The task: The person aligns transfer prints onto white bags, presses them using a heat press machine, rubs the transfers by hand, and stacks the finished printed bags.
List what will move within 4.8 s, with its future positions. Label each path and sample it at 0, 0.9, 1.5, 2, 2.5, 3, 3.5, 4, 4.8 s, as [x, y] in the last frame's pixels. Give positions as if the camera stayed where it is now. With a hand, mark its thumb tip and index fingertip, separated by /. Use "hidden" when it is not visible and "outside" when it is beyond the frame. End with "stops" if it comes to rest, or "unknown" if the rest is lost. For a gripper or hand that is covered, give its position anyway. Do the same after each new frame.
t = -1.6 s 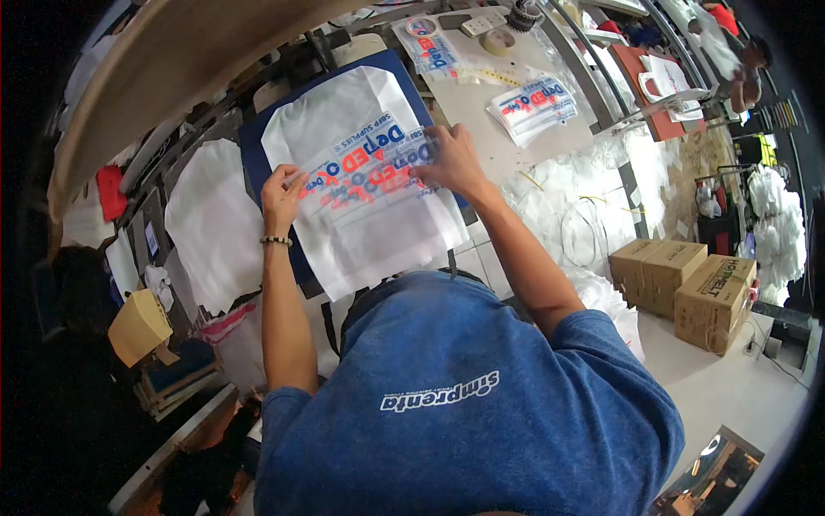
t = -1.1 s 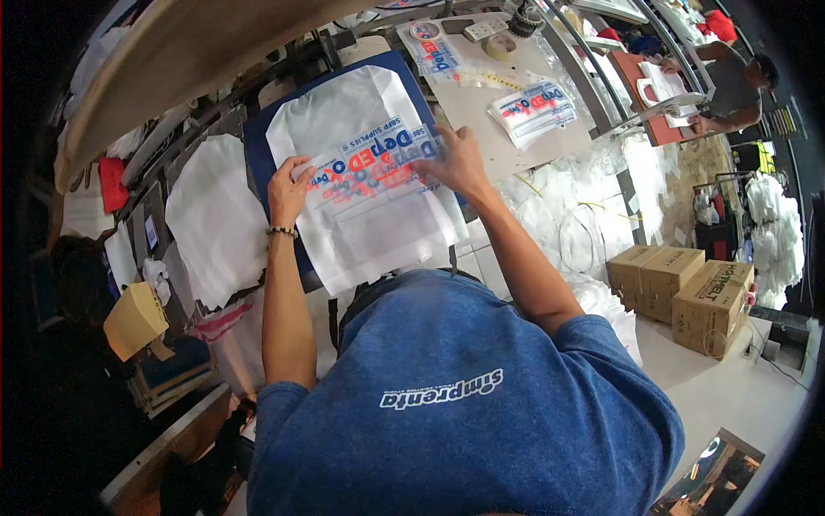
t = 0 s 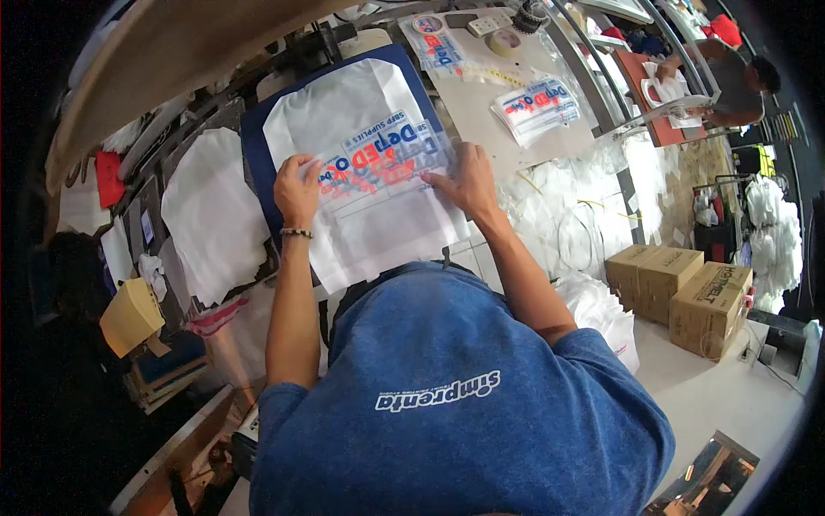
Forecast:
clear DepED transfer film: [380, 174] [399, 192] [402, 196] [404, 197] [392, 183] [360, 156] [360, 158] [358, 158] hidden
clear DepED transfer film: [374, 150] [401, 157] [403, 163] [402, 160] [411, 153] [516, 109] [527, 118] stops
heat press upper platen with handle: [174, 54] [174, 54] [174, 54] [174, 54] [174, 54] [174, 54] [174, 54] [187, 43] [378, 172]
left hand: [317, 156]/[307, 153] [351, 172]/[345, 170] [356, 179]/[354, 161] [356, 178]/[355, 160] [333, 172]/[329, 171] [313, 149]/[304, 148] [168, 109]/[149, 93] [125, 33]/[120, 21] [417, 277]/[394, 292]
right hand: [425, 175]/[455, 142] [446, 149]/[451, 138] [430, 154]/[432, 125] [428, 164]/[430, 127] [448, 143]/[458, 131] [534, 87]/[543, 73] [344, 200]/[336, 166] [344, 199]/[336, 165] [434, 362]/[438, 350]

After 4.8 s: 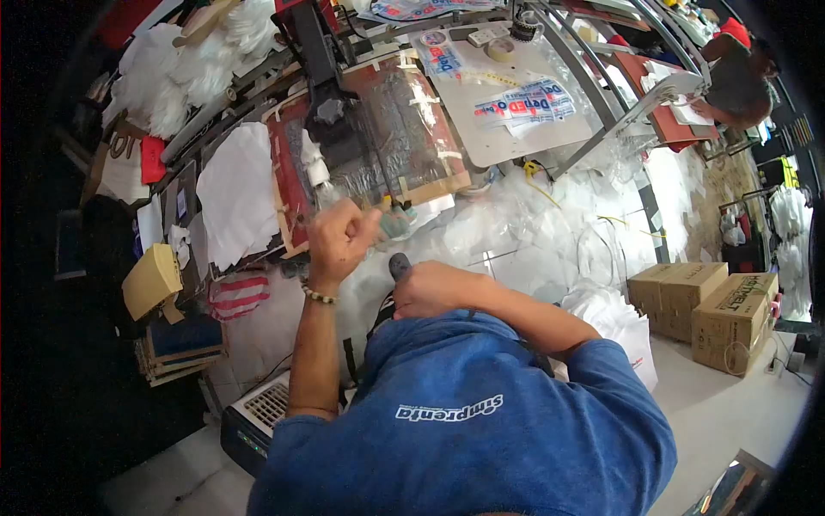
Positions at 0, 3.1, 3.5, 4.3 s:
heat press upper platen with handle: [367, 142] [268, 88] [331, 146] [341, 147]
left hand: [377, 210]/[357, 222] [196, 204]/[202, 202] [369, 174]/[361, 159] [375, 178]/[371, 172]

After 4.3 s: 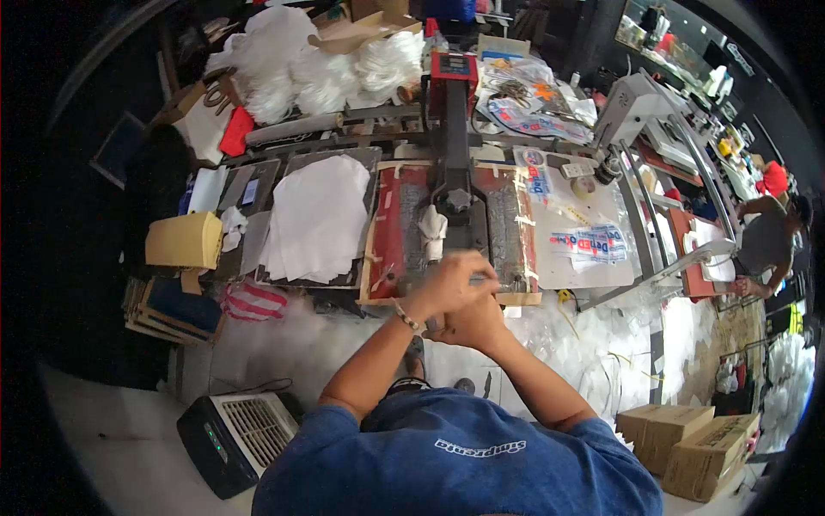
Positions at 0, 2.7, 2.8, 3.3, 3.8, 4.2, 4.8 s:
white fabric bag: [458, 239] [458, 239] [458, 239] [458, 239] [458, 239] [459, 237] [637, 442]
clear DepED transfer film: hidden [462, 233] [462, 233] [466, 233] [467, 266] hidden hidden
heat press upper platen with handle: [451, 232] hidden [458, 87] stops

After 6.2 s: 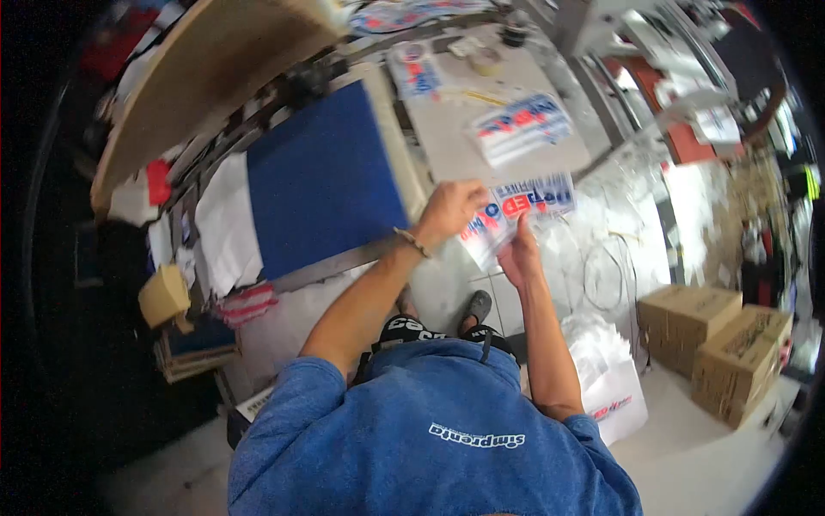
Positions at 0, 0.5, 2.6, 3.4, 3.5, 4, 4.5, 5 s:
white fabric bag: [227, 222] [227, 222] hidden [345, 183] [343, 188] [339, 187] [326, 192] [320, 193]
clear DepED transfer film: [513, 210] [351, 168] hidden [534, 278] [563, 292] [505, 207] [315, 181] [311, 182]
clear DepED transfer film: [526, 203] [513, 125] stops
left hand: [482, 193]/[477, 187] [317, 176]/[317, 173] unknown
right hand: [522, 215]/[504, 207] [511, 122]/[507, 125] unknown

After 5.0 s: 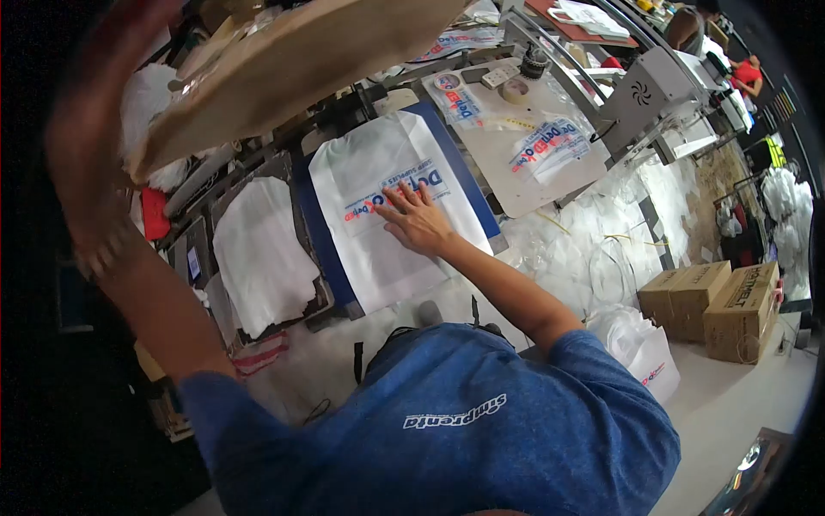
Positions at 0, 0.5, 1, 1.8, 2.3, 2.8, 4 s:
heat press upper platen with handle: [297, 71] [302, 61] [333, 131] [410, 204] [410, 198] [417, 197] [407, 196]
right hand: [387, 224]/[378, 204] [388, 224]/[378, 204] [403, 258]/[401, 244] [440, 346]/[448, 318] [397, 395]/[377, 354] [429, 324]/[409, 286] [415, 306]/[431, 295]

